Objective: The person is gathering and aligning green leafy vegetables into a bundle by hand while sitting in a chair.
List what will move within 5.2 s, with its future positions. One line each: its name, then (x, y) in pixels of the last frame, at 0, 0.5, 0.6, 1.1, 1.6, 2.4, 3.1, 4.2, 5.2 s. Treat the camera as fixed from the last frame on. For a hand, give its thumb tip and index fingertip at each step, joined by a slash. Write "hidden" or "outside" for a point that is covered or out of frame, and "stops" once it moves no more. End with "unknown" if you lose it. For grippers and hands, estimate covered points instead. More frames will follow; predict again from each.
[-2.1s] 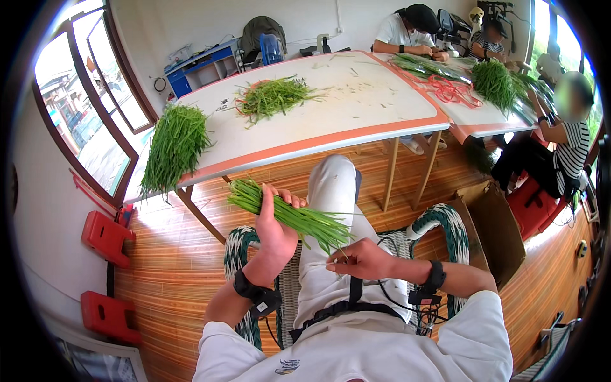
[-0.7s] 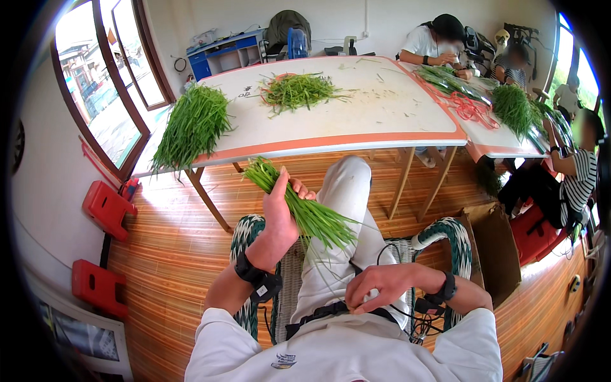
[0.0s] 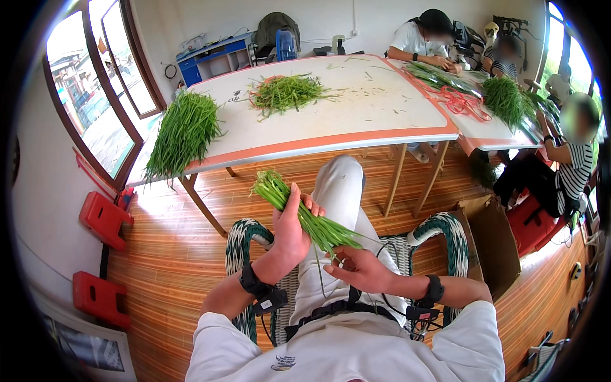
bundle of green chives: (304, 213) (303, 215) (299, 211) (291, 204) (318, 223) (324, 228) (324, 236) (335, 245) (326, 234)
left hand: (293, 184)/(299, 198) (291, 183)/(298, 196) (284, 179)/(291, 192) (269, 170)/(277, 182) (316, 194)/(319, 204) (323, 203)/(338, 198) (332, 218)/(332, 229) (356, 239)/(358, 234) (337, 214)/(334, 219)
right hand: (329, 270)/(332, 259) (325, 281)/(327, 289) (328, 283)/(332, 295) (347, 291)/(349, 297) (393, 226)/(381, 250) (345, 258)/(354, 269) (383, 206)/(368, 215) (373, 222)/(371, 216) (364, 236)/(361, 233)

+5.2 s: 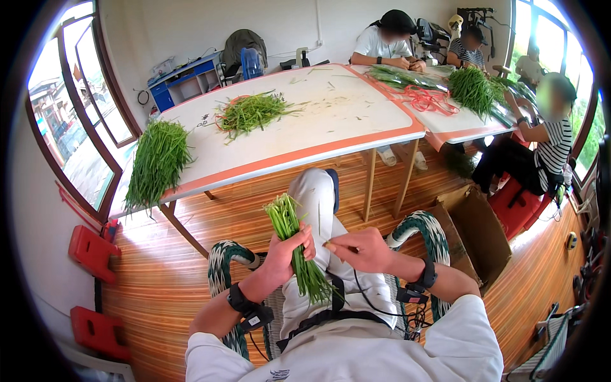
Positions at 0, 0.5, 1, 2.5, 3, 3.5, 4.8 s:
bundle of green chives: (298, 248) (305, 254) (306, 256) (291, 241) (310, 263) (309, 265) (306, 258)
left hand: (306, 228)/(304, 233) (320, 253)/(321, 236) (325, 248)/(329, 246) (301, 218)/(309, 221) (329, 259)/(334, 260) (326, 263)/(326, 264) (326, 255)/(326, 253)
right hand: (335, 246)/(332, 243) (328, 261)/(327, 265) (338, 246)/(340, 236) (361, 255)/(360, 254) (340, 248)/(343, 242) (337, 245)/(335, 234) (374, 189)/(371, 186)

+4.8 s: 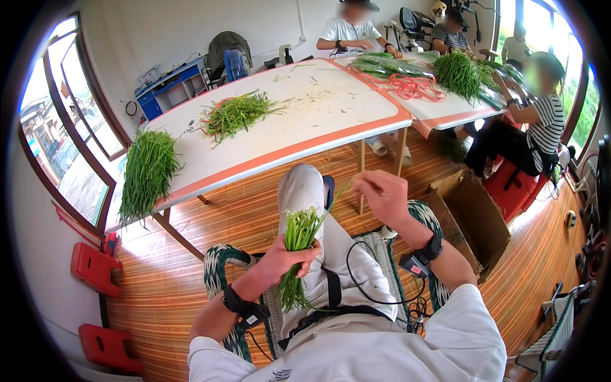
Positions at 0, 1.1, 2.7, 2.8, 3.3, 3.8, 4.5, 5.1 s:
bundle of green chives: (298, 256) (303, 264) (301, 255) (301, 258) (297, 256) (267, 236) (277, 240) (302, 263)
left hand: (318, 251)/(317, 249) (326, 260)/(330, 260) (321, 263)/(321, 258) (323, 267)/(323, 263) (320, 258)/(319, 256) (281, 220)/(283, 219) (289, 221)/(291, 220) (327, 258)/(331, 256)
right hand: (360, 181)/(358, 179) (332, 241)/(330, 232) (339, 212)/(333, 201) (336, 222)/(329, 212) (350, 200)/(346, 195) (354, 219)/(352, 213) (331, 252)/(328, 246) (331, 244)/(326, 239)

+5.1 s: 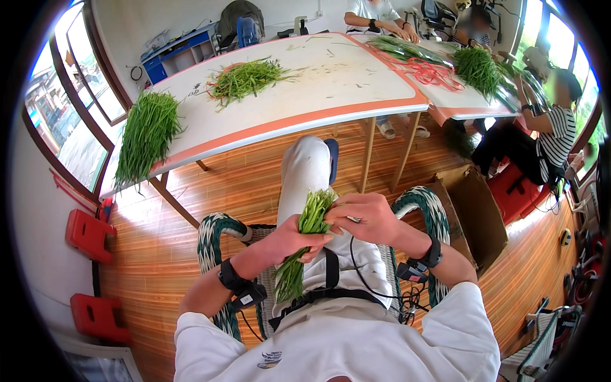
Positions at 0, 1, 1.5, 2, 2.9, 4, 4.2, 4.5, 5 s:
left hand: (330, 237)/(335, 235) (325, 250)/(324, 249) (325, 233)/(328, 227) (331, 235)/(333, 230) (332, 238)/(328, 231) (323, 220)/(324, 221) (322, 218)/(322, 219) (324, 220)/(324, 219) (325, 224)/(325, 227)
right hand: (336, 223)/(331, 217) (342, 214)/(339, 206) (345, 191)/(339, 163) (327, 217)/(334, 219) (334, 228)/(334, 218) (347, 192)/(342, 183) (348, 190)/(346, 184) (352, 184)/(349, 171) (345, 194)/(338, 187)

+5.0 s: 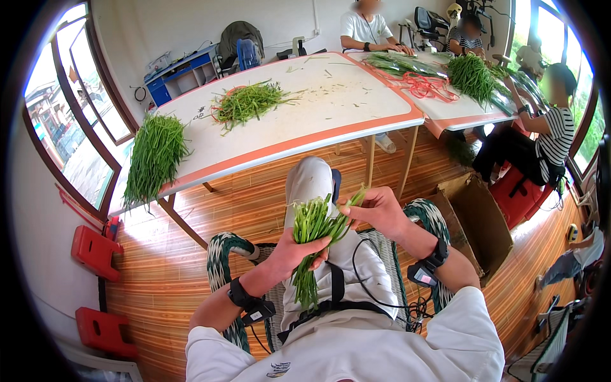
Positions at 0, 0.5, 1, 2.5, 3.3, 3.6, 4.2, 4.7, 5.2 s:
bundle of green chives: (308, 249) (297, 237) (306, 243) (274, 219) (299, 237) (308, 251) (310, 254) (294, 227) (293, 220)
left hand: (328, 239)/(328, 243) (308, 217)/(314, 221) (319, 225)/(325, 228) (277, 198)/(275, 198) (322, 251)/(315, 243) (332, 266)/(325, 261) (336, 265)/(330, 259) (307, 215)/(307, 212) (297, 209)/(298, 200)
right hand: (346, 210)/(339, 204) (365, 225)/(362, 222) (330, 236)/(328, 230) (309, 266)/(310, 268) (336, 239)/(334, 175) (326, 255)/(319, 200) (329, 245)/(321, 199) (322, 240)/(328, 194) (292, 252)/(289, 242)

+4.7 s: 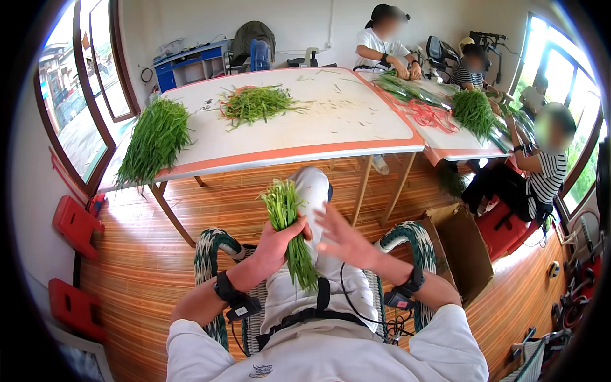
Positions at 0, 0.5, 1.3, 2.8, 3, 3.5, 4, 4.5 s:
bundle of green chives: (290, 232) (289, 225) (396, 109) (386, 121) stops
left hand: (304, 222)/(304, 219) (295, 214)/(296, 206) (299, 217)/(301, 208) (315, 246)/(315, 234) (313, 246)/(313, 232) (322, 248)/(323, 238) (314, 248)/(318, 239) (303, 240)/(305, 229)
right hand: (316, 248)/(325, 205) (284, 256)/(282, 246) (389, 115)/(398, 119) (393, 111)/(411, 102) (400, 106)/(411, 96) (375, 115)/(379, 103) (166, 109)/(180, 114) (161, 115)/(172, 111)

